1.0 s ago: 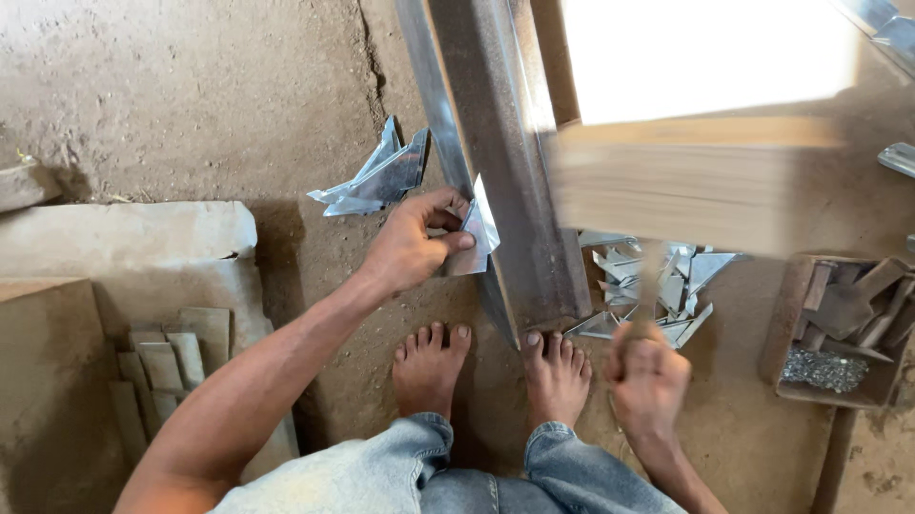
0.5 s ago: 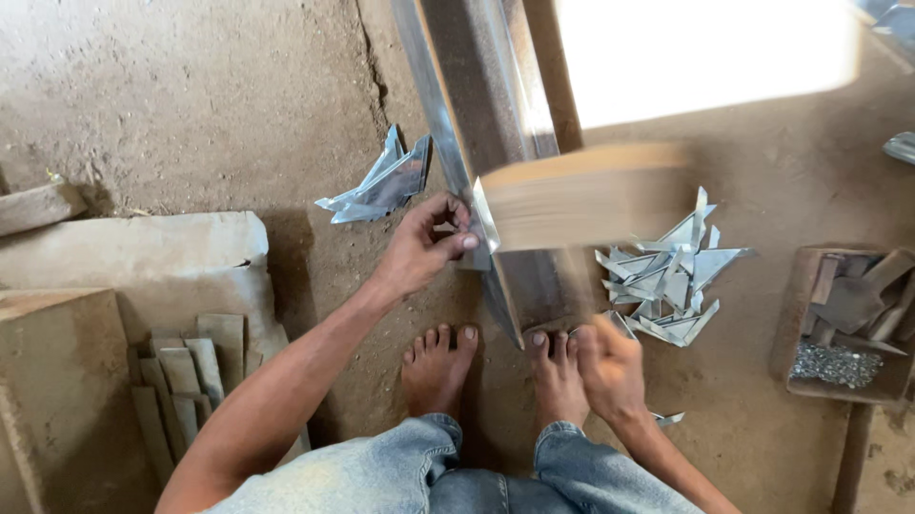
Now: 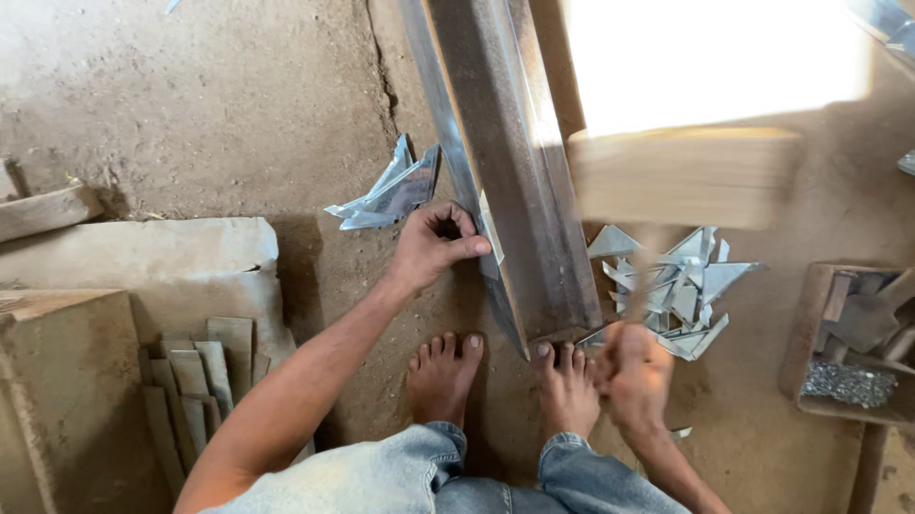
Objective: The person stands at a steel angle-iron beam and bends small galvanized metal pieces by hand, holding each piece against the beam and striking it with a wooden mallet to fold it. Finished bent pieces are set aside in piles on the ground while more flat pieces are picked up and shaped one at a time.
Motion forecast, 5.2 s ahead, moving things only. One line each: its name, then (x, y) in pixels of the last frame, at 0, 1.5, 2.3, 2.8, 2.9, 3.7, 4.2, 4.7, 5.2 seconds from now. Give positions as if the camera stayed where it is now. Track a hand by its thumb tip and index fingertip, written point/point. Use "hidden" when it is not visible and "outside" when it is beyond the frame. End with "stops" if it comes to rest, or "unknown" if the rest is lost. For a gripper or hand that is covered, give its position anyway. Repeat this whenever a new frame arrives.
wooden mallet: (675, 183) (711, 208) (635, 227) (651, 219) (656, 221) (649, 242) (676, 256) (848, 211) outside
triangular galvanized metal piece: (488, 233) (540, 195) (561, 348) (479, 221) (481, 220) (484, 220) (488, 220) (490, 217) (495, 212)
left hand: (487, 246)/(468, 241) (526, 180)/(529, 168) (524, 393)/(532, 369) (469, 217)/(469, 220) (465, 215)/(474, 216) (469, 213)/(473, 217) (474, 213)/(472, 215) (476, 207)/(483, 208) (489, 210)/(472, 180)
right hand: (626, 332)/(605, 349) (642, 362)/(659, 330) (561, 378)/(561, 367) (659, 332)/(689, 309) (683, 342)/(709, 327) (641, 353)/(640, 362) (647, 357)/(642, 359) (694, 350)/(653, 352) (838, 408)/(736, 379)

